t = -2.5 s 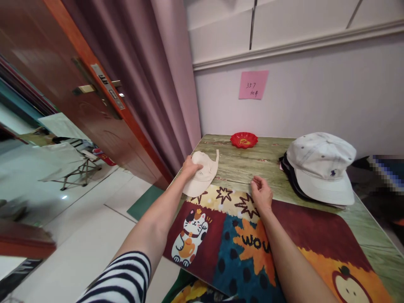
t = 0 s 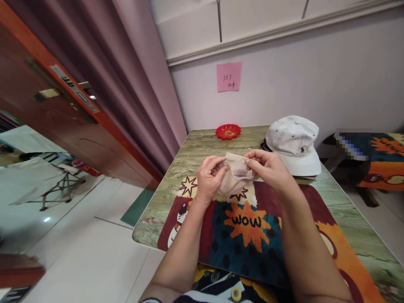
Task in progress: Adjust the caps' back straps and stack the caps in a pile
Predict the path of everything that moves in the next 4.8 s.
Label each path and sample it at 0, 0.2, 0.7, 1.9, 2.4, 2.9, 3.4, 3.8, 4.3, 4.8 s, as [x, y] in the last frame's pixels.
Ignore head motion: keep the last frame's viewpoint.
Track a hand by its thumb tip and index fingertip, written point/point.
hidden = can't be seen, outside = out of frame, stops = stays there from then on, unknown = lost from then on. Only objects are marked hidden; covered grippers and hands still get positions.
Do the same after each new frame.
beige baseball cap: [235, 178] [235, 176] [233, 179] [233, 184] stops
left hand: [227, 167]/[226, 160] [227, 165]/[223, 156] [229, 168]/[224, 159] [233, 176]/[232, 167] [231, 176]/[230, 169] stops
right hand: [243, 160]/[243, 164] [242, 159]/[243, 163] [236, 162]/[242, 170] [236, 172]/[239, 179] [231, 170]/[235, 172] [234, 170]/[235, 166] [232, 171]/[235, 165] [232, 170]/[235, 170] [235, 173]/[238, 178] [239, 174]/[240, 178]

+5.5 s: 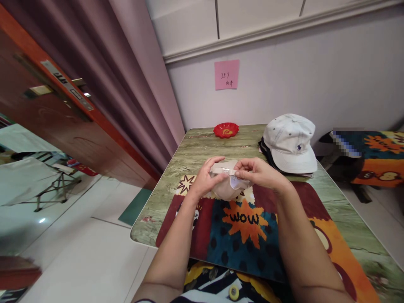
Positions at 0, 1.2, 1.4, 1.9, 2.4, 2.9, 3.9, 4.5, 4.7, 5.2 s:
beige baseball cap: [227, 182] [223, 181] [223, 182] [223, 183] [223, 182] [224, 181] [228, 175] [234, 173] stops
left hand: [228, 174]/[226, 161] [210, 172]/[210, 175] [213, 171]/[213, 175] [218, 172]/[218, 176] [216, 172]/[215, 176] [216, 171]/[214, 176] [205, 172]/[208, 170] [196, 157]/[215, 154] [194, 156]/[212, 148] [200, 162]/[216, 154]
right hand: [235, 176]/[236, 177] [232, 177]/[238, 183] [228, 172]/[230, 180] [223, 175]/[225, 179] [228, 176]/[228, 178] [240, 188]/[235, 179] [247, 165]/[244, 165] [253, 152]/[245, 150] [253, 152]/[247, 148] [252, 149]/[241, 150]

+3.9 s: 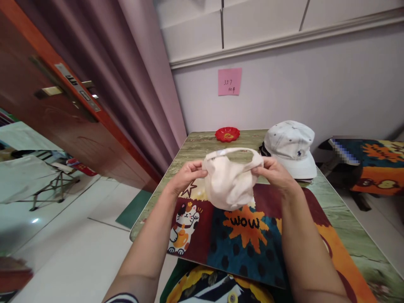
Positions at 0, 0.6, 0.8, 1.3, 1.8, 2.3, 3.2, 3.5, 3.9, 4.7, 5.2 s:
beige baseball cap: [231, 178] [236, 176] [237, 175] [234, 174] [220, 177] [299, 79] [291, 144] [290, 145] [290, 147] [298, 152] [298, 152]
left hand: [209, 174]/[211, 173] [200, 160]/[218, 157] [198, 159]/[216, 151] [203, 165]/[219, 157] [199, 168]/[213, 160] [230, 195]/[232, 197] [229, 194]/[232, 196] [229, 194]/[231, 196] [229, 195]/[231, 197] [219, 159]/[214, 124] [216, 164]/[209, 128]
right hand: [250, 169]/[246, 168] [255, 157]/[247, 154] [255, 156]/[249, 152] [254, 154]/[243, 154] [247, 190]/[242, 184] [331, 109]/[329, 102] [309, 160]/[314, 164] [308, 162]/[314, 167] [309, 170]/[320, 170] [258, 158]/[262, 121] [260, 159]/[265, 119]

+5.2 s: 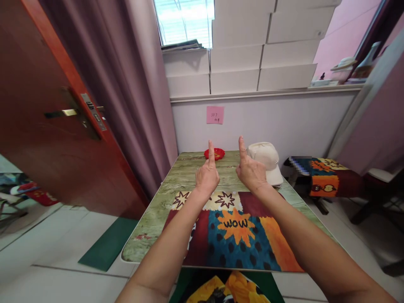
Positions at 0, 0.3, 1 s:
left hand: [213, 170]/[209, 144] [215, 172]/[212, 145] [202, 218]/[201, 202]
right hand: [243, 166]/[242, 139] [244, 167]/[243, 140] [245, 205]/[249, 197]

